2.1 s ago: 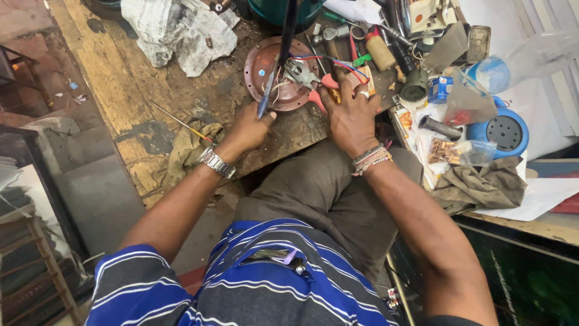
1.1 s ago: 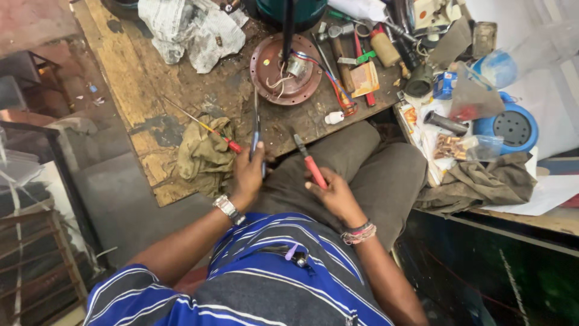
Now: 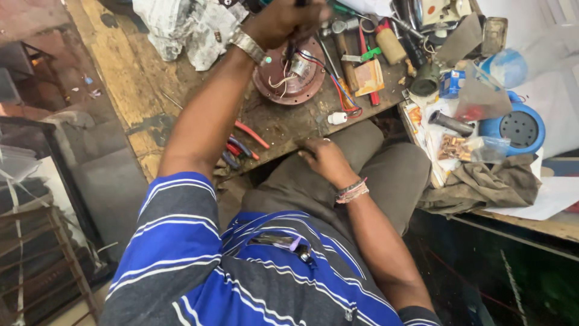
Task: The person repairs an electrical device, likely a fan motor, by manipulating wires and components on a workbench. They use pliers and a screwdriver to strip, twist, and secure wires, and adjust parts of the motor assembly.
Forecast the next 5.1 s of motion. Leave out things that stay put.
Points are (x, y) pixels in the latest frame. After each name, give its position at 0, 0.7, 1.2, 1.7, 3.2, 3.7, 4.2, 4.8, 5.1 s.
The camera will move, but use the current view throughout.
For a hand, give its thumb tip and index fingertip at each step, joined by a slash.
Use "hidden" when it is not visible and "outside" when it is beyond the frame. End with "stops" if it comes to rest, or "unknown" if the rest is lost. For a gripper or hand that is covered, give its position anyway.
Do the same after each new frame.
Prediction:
round reddish-brown fan motor with black rod: (289, 70) (294, 72) (291, 93) (309, 87) (304, 85) stops
white connector with red and blue wires: (337, 118) (337, 118) (360, 113) (393, 38) (369, 24) stops
silver capacitor with white wires: (298, 67) (301, 50) (298, 76) (312, 84) (307, 73) stops
left hand: (330, 12)/(316, 20) (321, 5)/(319, 8) (317, 1)/(313, 5) (328, 25)/(308, 38) (301, 89)/(286, 73) (308, 108)/(315, 94) (288, 107)/(282, 103) (321, 105)/(327, 98) (294, 105)/(298, 97)
right hand: (302, 158)/(300, 147) (312, 136)/(318, 128) (361, 82)/(368, 71) (390, 49)/(392, 41) (342, 90)/(350, 79) (338, 104)/(339, 90) (335, 107)/(334, 101) (345, 102)/(347, 93) (349, 100)/(351, 94)

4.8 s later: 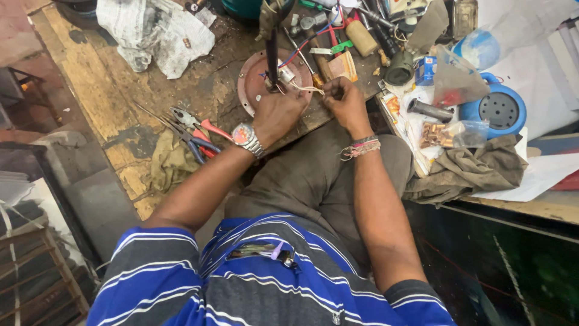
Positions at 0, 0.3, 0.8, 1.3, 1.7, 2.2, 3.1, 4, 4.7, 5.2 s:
left hand: (299, 103)/(305, 95) (270, 105)/(273, 97) (266, 114)/(266, 113) (267, 119)/(261, 119) (265, 119)/(260, 118) (267, 108)/(264, 106) (283, 100)/(286, 100) (279, 114)/(288, 102) (276, 102)/(277, 103) (284, 107)/(282, 103)
right hand: (326, 98)/(326, 88) (329, 95)/(331, 88) (311, 114)/(305, 107) (309, 100)/(310, 93) (303, 106)/(301, 95) (296, 105)/(294, 95) (292, 103)/(294, 96) (293, 107)/(295, 101) (291, 106)/(287, 97) (294, 107)/(289, 100)

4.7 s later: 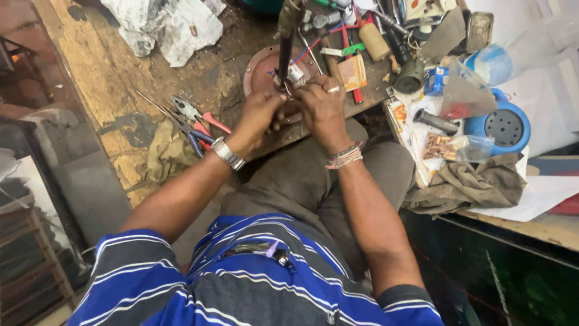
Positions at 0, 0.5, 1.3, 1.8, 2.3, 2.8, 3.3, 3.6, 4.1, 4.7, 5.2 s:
left hand: (283, 99)/(284, 100) (290, 106)/(288, 100) (287, 95)/(288, 100) (290, 105)/(294, 94) (288, 108)/(289, 93) (287, 101)/(286, 90) (290, 100)/(290, 93) (289, 101)/(286, 101) (276, 111)/(276, 117) (290, 115)/(288, 116) (296, 107)/(295, 108)
right hand: (298, 104)/(295, 95) (301, 105)/(297, 98) (299, 104)/(297, 96) (301, 102)/(302, 94) (301, 102)/(298, 93) (308, 98)/(307, 91) (299, 102)/(299, 89) (303, 103)/(296, 94) (331, 88)/(331, 83) (313, 97)/(315, 96) (309, 110)/(307, 104)

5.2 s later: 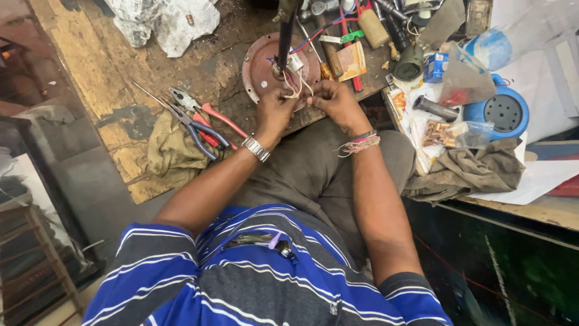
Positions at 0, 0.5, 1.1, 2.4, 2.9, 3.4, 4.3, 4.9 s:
left hand: (296, 97)/(295, 99) (298, 103)/(295, 105) (286, 101)/(292, 103) (286, 105)/(287, 99) (284, 99)/(286, 96) (283, 98)/(287, 96) (284, 106)/(286, 92) (281, 105)/(278, 96)
right hand: (309, 100)/(307, 94) (309, 103)/(305, 96) (301, 102)/(299, 97) (297, 98)/(298, 94) (298, 96)/(298, 93) (295, 101)/(296, 93) (294, 102)/(293, 91) (297, 105)/(289, 92)

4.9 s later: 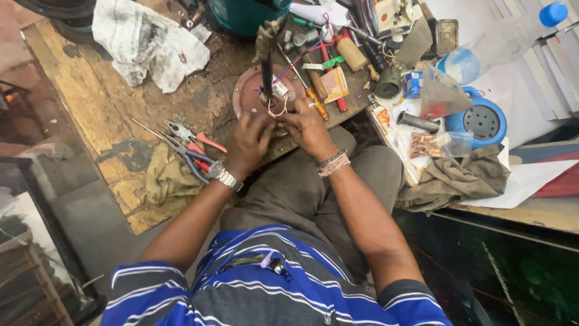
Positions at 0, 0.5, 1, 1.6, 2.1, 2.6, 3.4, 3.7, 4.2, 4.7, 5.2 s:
left hand: (270, 129)/(266, 121) (272, 124)/(272, 126) (272, 126)/(273, 124) (272, 124)/(270, 125) (271, 129)/(271, 122) (269, 125)/(267, 120) (264, 118)/(264, 121) (264, 127)/(269, 117) (266, 122)/(264, 114) (258, 120)/(262, 125) (264, 126)/(263, 124)
right hand: (284, 128)/(276, 116) (284, 129)/(275, 119) (285, 129)/(277, 120) (286, 132)/(279, 120) (285, 128)/(278, 115) (282, 127)/(277, 116) (279, 124)/(275, 115) (282, 125)/(275, 113) (278, 126)/(276, 113) (284, 125)/(274, 113) (288, 122)/(296, 116)

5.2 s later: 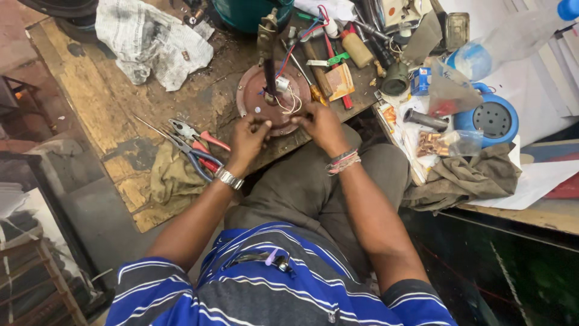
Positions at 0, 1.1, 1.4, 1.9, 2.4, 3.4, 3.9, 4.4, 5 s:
left hand: (270, 124)/(268, 122) (277, 122)/(275, 112) (279, 128)/(280, 127) (270, 129)/(266, 127) (264, 112)/(264, 109) (274, 113)/(271, 110) (263, 108)/(264, 113) (273, 118)/(272, 118) (272, 115)/(272, 114)
right hand: (293, 120)/(302, 114) (291, 123)/(283, 113) (288, 125)/(279, 115) (280, 129)/(281, 121) (285, 114)/(283, 110) stops

